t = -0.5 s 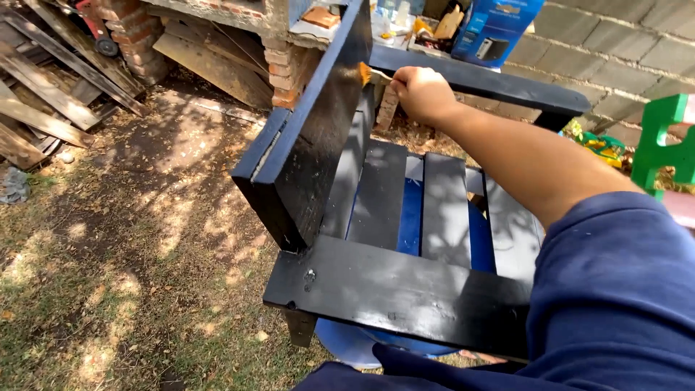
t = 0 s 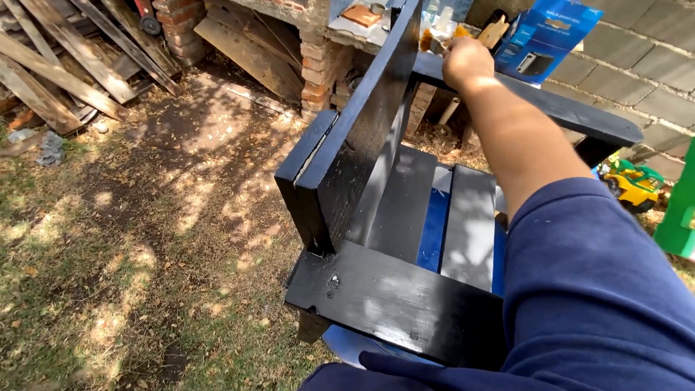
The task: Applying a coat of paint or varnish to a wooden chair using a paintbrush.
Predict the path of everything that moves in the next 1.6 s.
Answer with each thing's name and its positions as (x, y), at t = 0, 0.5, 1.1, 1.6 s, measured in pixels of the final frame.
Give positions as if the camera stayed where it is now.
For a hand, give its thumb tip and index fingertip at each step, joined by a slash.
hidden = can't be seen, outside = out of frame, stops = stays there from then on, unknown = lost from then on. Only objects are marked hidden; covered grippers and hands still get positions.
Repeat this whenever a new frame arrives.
wooden-handled paintbrush: (439, 46) (409, 159) (387, 287) (344, 285)
yellowish varnish container: hidden hidden (3, 390) outside
right hand: (452, 57)/(446, 66) (430, 170)/(431, 178) (410, 332)/(415, 333) (364, 328)/(370, 336)

